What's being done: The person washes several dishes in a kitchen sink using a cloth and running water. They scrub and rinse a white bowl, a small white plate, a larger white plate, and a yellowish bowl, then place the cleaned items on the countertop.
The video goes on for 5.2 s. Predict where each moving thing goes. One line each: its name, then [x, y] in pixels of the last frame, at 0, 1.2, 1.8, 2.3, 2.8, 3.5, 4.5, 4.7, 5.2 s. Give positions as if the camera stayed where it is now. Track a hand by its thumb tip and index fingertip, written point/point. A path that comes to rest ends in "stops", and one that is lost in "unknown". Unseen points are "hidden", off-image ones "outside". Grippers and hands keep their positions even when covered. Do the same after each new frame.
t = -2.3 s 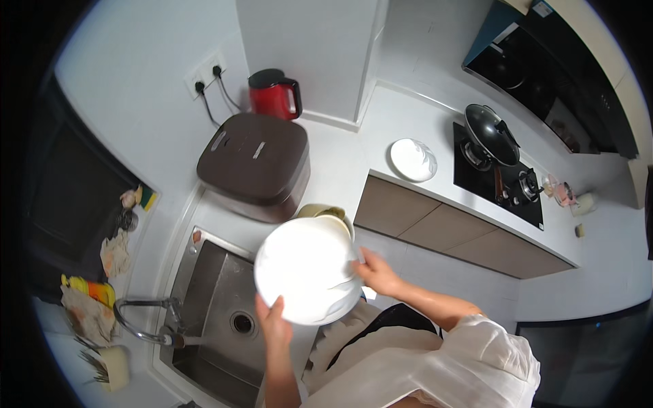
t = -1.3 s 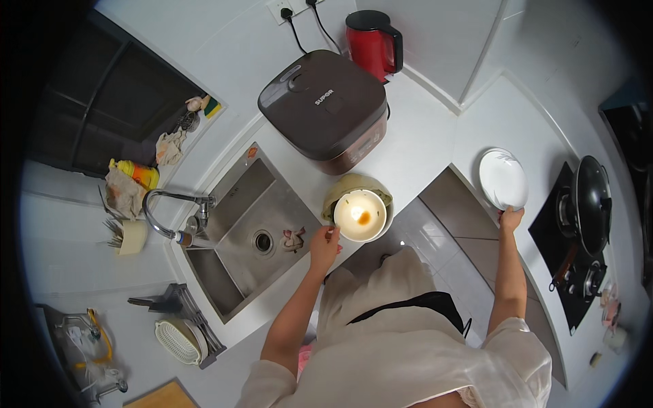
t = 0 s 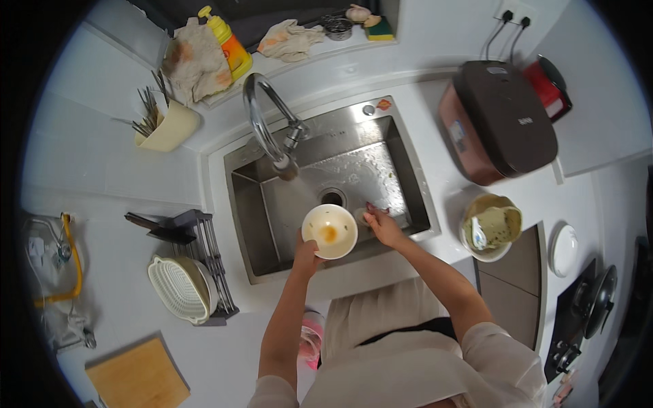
small white bowl with red flowers: [330, 232] [311, 197] [322, 208] [313, 224] [313, 201] [313, 208] [320, 229] [317, 225] [300, 195]
pink and white dishcloth: [367, 215] [358, 211] [303, 199] [301, 206] [302, 205] [303, 220] [310, 202] [310, 199] [301, 211]
left hand: [319, 246]/[315, 225] [320, 202]/[303, 190] [293, 202]/[299, 199] [296, 200]/[306, 203] [297, 195]/[298, 192] [295, 201]/[297, 195] [303, 224]/[312, 205] [299, 224]/[306, 201] [294, 207]/[276, 193]
right hand: [364, 218]/[368, 212] [365, 205]/[362, 203] [300, 201]/[303, 194] [315, 219]/[308, 218] [305, 213]/[305, 211] [314, 227]/[304, 223] [307, 211]/[303, 196] [307, 205]/[306, 195] [304, 207]/[308, 206]

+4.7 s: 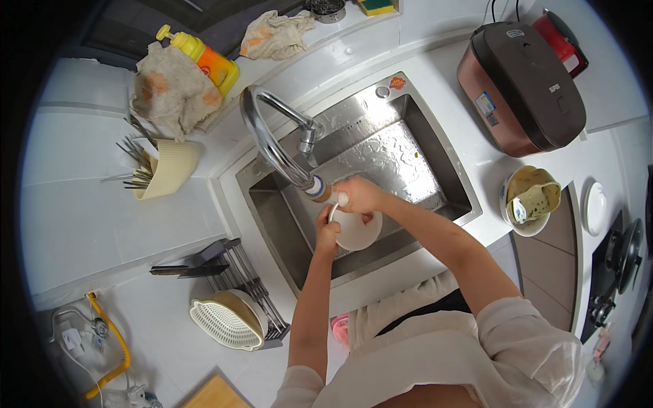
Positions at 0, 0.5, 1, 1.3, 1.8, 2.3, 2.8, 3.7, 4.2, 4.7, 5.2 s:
small white bowl with red flowers: [356, 226] [332, 198] [352, 214] [347, 217] [335, 196] [343, 204] [337, 197] [350, 206] [340, 205] [333, 206] [334, 201]
pink and white dishcloth: [345, 202] [336, 214] [336, 198] [334, 199] [339, 214] [348, 180] [335, 205] [337, 178] [346, 183] [356, 189] [366, 190]
left hand: [337, 229]/[339, 202] [328, 212]/[305, 201] [335, 210]/[337, 192] [331, 217]/[323, 192] [330, 210]/[303, 201] [343, 226]/[345, 213] [347, 204]/[346, 194] [353, 222]/[353, 218] [339, 228]/[335, 210] [331, 212]/[332, 203] [313, 212]/[320, 201]
right hand: [342, 208]/[339, 197] [338, 208]/[341, 205] [346, 196]/[330, 192] [336, 202]/[323, 191] [341, 210]/[341, 208] [353, 186]/[351, 171] [333, 219]/[337, 201] [328, 179]/[325, 173] [328, 168]/[322, 174] [323, 200]/[322, 190] [339, 219]/[338, 206]

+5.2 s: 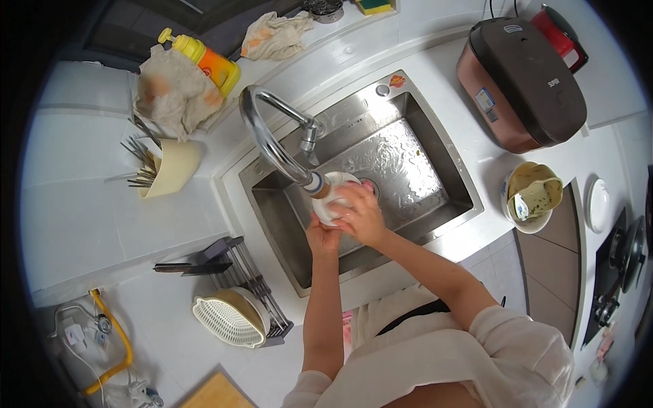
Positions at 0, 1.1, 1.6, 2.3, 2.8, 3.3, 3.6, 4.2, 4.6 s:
small white bowl with red flowers: [335, 199] [353, 206] [347, 194] [382, 183] [562, 209] [598, 206] [596, 202] [603, 203] [603, 203]
pink and white dishcloth: [366, 188] [394, 186] [422, 189] stops
white ceramic spoon with blue pattern: [521, 206] [521, 206] [521, 206] [521, 206] [521, 206] [521, 206] [521, 206] [524, 206] [486, 217]
yellowish-green bowl: [536, 190] [536, 190] [536, 190] [536, 190] [536, 190] [536, 190] [536, 190] [536, 197] [492, 206]
large white bowl: [531, 224] [531, 224] [531, 224] [531, 224] [531, 224] [531, 224] [531, 224] [529, 225] [496, 231]
left hand: [314, 210]/[321, 199] [325, 202]/[336, 195] [362, 219]/[363, 214] [337, 171]/[356, 164] [344, 194]/[349, 190] [497, 195]/[492, 185] [519, 211]/[522, 206] [474, 218]/[470, 201] [438, 236]/[427, 206]
right hand: [339, 216]/[338, 203] [389, 193]/[387, 187] [365, 196]/[360, 184] [387, 198]/[392, 166] [578, 215]/[568, 203] [602, 216]/[596, 215] [596, 213]/[593, 212] [531, 222]/[526, 207] [513, 221]/[505, 197]

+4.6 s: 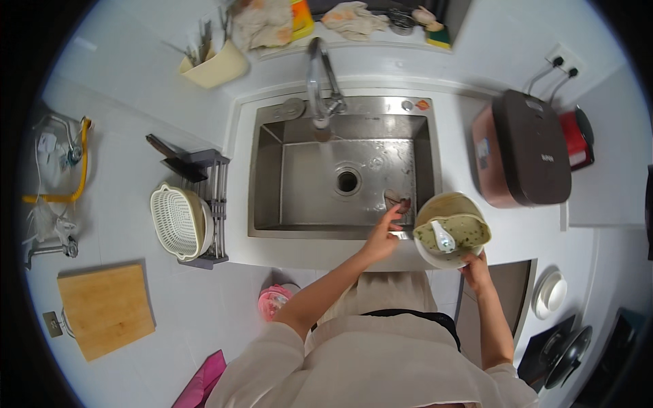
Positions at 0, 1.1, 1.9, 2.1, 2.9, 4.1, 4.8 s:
pink and white dishcloth: [396, 202] [399, 206] [342, 163] [344, 163] [337, 153] [345, 153] [356, 175]
white ceramic spoon with blue pattern: [443, 237] [318, 193] [343, 169] [342, 167] [339, 159] [332, 143] [343, 160]
yellowish-green bowl: [452, 227] [302, 175] stops
large white bowl: [447, 257] [315, 198] stops
left hand: [394, 237]/[397, 207] [308, 204]/[307, 202] [346, 183]/[350, 181] [340, 175]/[344, 177] [338, 177]/[340, 180] [328, 140]/[347, 145] [345, 170]/[345, 170]
right hand: [465, 259]/[467, 238] [368, 200]/[369, 195] [344, 162]/[344, 154] [334, 169]/[333, 164] [345, 143]/[341, 146] [329, 166]/[334, 156] [363, 160]/[358, 161]

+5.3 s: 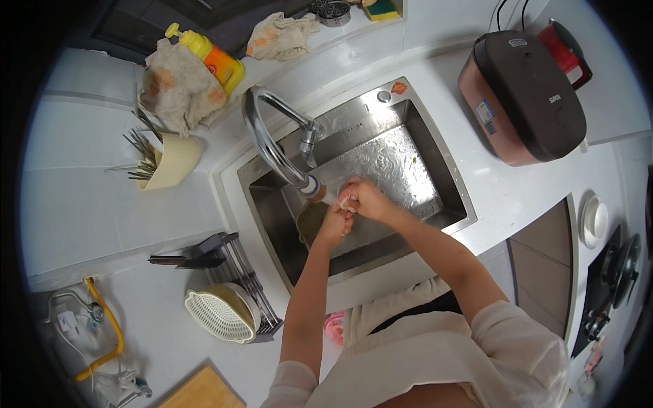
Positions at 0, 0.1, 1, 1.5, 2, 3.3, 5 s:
pink and white dishcloth: [348, 198] [346, 200] [340, 189] [359, 167] [344, 206] [377, 203] [390, 204]
white ceramic spoon with blue pattern: [343, 204] [341, 206] [341, 199] [341, 195] [339, 181] [347, 191] hidden
left hand: [349, 211]/[350, 205] [348, 210]/[348, 205] [347, 203]/[347, 200] [346, 205]/[345, 203] [326, 185]/[340, 185] [332, 178]/[343, 172] [299, 233]/[282, 234]
right hand: [348, 204]/[344, 200] [348, 203]/[342, 198] [345, 189]/[346, 180] [361, 174]/[362, 167] [341, 196]/[345, 190] [369, 200]/[371, 195] [556, 219]/[555, 213]

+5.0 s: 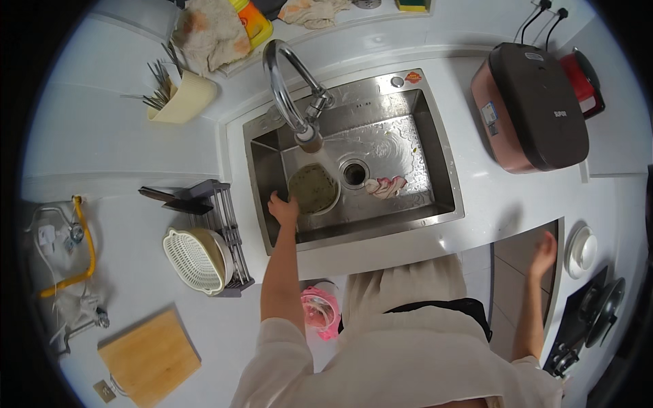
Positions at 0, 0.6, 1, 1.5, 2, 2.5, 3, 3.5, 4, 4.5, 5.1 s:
pink and white dishcloth: [386, 186] [399, 185] [405, 188] [421, 193] [424, 195] [411, 194] [408, 198] [419, 200] [422, 203] [409, 201] [426, 206]
yellowish-green bowl: [312, 189] [312, 186] [340, 176] [346, 153] [343, 162] [335, 169] [324, 176] [357, 163] [353, 170] [319, 170] [380, 179]
left hand: [292, 195]/[275, 193] [304, 200]/[296, 191] [329, 193]/[337, 189] [335, 174]/[342, 171] [333, 183]/[332, 170] [334, 192]/[319, 168] [324, 191]/[304, 175] [347, 183]/[354, 177] [341, 186]/[348, 185] [322, 183]/[305, 162] [378, 189]/[378, 186]
right hand: [547, 238]/[548, 232] [383, 194]/[385, 185] [407, 182]/[407, 178] [425, 193]/[422, 179] [429, 193]/[422, 182] [416, 190]/[410, 182] [416, 185]/[410, 183] [431, 184]/[422, 184] [430, 184]/[421, 187] [416, 186]/[406, 188] [438, 191]/[425, 191]

